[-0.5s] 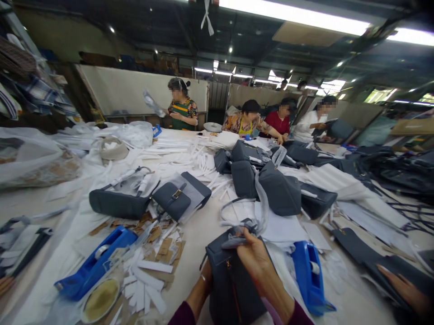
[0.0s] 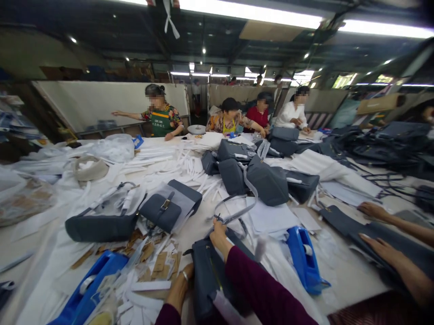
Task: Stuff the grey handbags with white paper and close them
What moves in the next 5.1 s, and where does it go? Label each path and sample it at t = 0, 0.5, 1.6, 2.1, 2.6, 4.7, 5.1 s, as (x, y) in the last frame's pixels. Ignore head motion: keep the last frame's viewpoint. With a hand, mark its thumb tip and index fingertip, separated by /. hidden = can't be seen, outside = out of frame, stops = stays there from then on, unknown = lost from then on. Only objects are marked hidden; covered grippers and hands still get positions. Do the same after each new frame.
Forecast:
grey handbag with gold zipper and wrapped straps: (220, 275) (230, 271) (241, 277) (241, 277) (240, 274) (226, 279) (228, 278)
left hand: (201, 255)/(203, 253) (199, 257)/(188, 253) (248, 241)/(247, 232) (257, 219)/(258, 220) (247, 231)/(245, 238) (209, 271)/(199, 251) (207, 266)/(201, 242)

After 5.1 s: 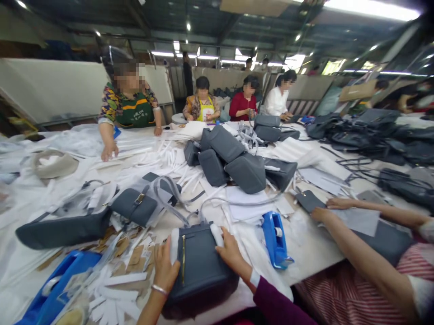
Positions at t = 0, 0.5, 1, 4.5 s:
grey handbag with gold zipper and wrapped straps: (200, 266) (201, 264) (200, 269) (197, 281)
left hand: (176, 258)/(170, 236) (179, 266)/(184, 261) (191, 290)/(195, 269) (230, 304)/(241, 286)
right hand: (219, 249)/(220, 228) (235, 260)/(232, 271) (231, 293)/(224, 268) unknown

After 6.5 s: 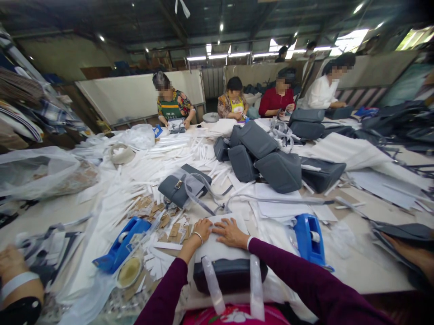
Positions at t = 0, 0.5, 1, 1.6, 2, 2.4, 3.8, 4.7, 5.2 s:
left hand: (209, 229)/(213, 226) (225, 232)/(226, 222) (224, 231)/(226, 223) (210, 230)/(215, 220) (209, 269)/(212, 257) (215, 227)/(219, 216) (252, 232)/(245, 214) (213, 209)/(222, 207) (227, 213)/(226, 209)
right hand: (217, 240)/(211, 231) (235, 219)/(228, 217) (251, 257)/(240, 243) (220, 253)/(213, 242) (220, 253)/(214, 243) (220, 255)/(214, 244) (231, 199)/(232, 196) (233, 271)/(228, 272) (246, 238)/(240, 253)

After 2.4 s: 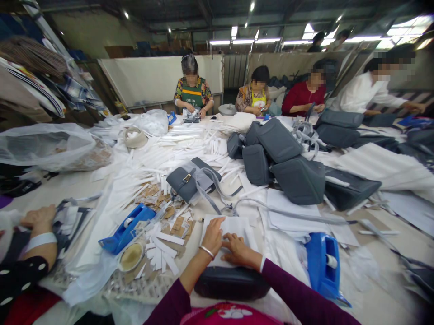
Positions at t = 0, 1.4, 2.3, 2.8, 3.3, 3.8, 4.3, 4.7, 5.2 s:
left hand: (221, 232)/(226, 220) (264, 250)/(257, 226) (223, 217)/(233, 216) (240, 227)/(238, 219) (238, 235)/(234, 227) (243, 247)/(238, 237) (242, 261)/(236, 245) (240, 254)/(241, 242) (245, 251)/(245, 242)
right hand: (223, 261)/(217, 248) (243, 207)/(245, 204) (240, 297)/(233, 294) (256, 257)/(247, 269) (242, 240)/(240, 247) (244, 242)/(238, 244) (242, 255)/(249, 267) (241, 271)/(241, 279) (244, 271)/(243, 278)

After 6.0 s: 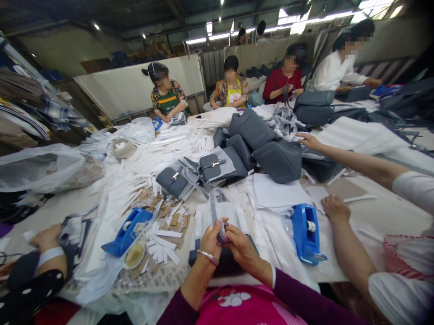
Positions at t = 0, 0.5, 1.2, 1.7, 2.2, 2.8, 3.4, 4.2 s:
left hand: (222, 220)/(228, 220) (225, 215)/(227, 218) (226, 205)/(228, 209) (227, 200)/(228, 204) (224, 201)/(228, 207) (226, 204)/(224, 206) (227, 209)/(226, 215) (229, 214)/(227, 218)
right hand: (225, 242)/(224, 247) (224, 239)/(224, 236) (226, 229)/(225, 226) (227, 221)/(227, 218) (225, 224)/(222, 220) (224, 219)/(222, 218) (232, 221)/(228, 216) (237, 232)/(238, 234)

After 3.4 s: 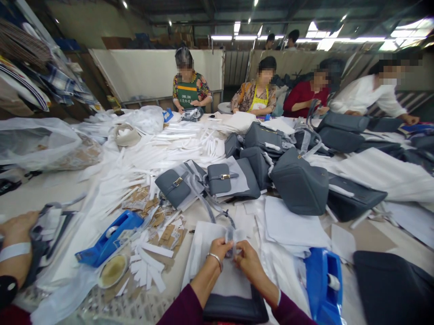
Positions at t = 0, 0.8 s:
right hand: (240, 257)/(235, 248) (247, 280)/(247, 280)

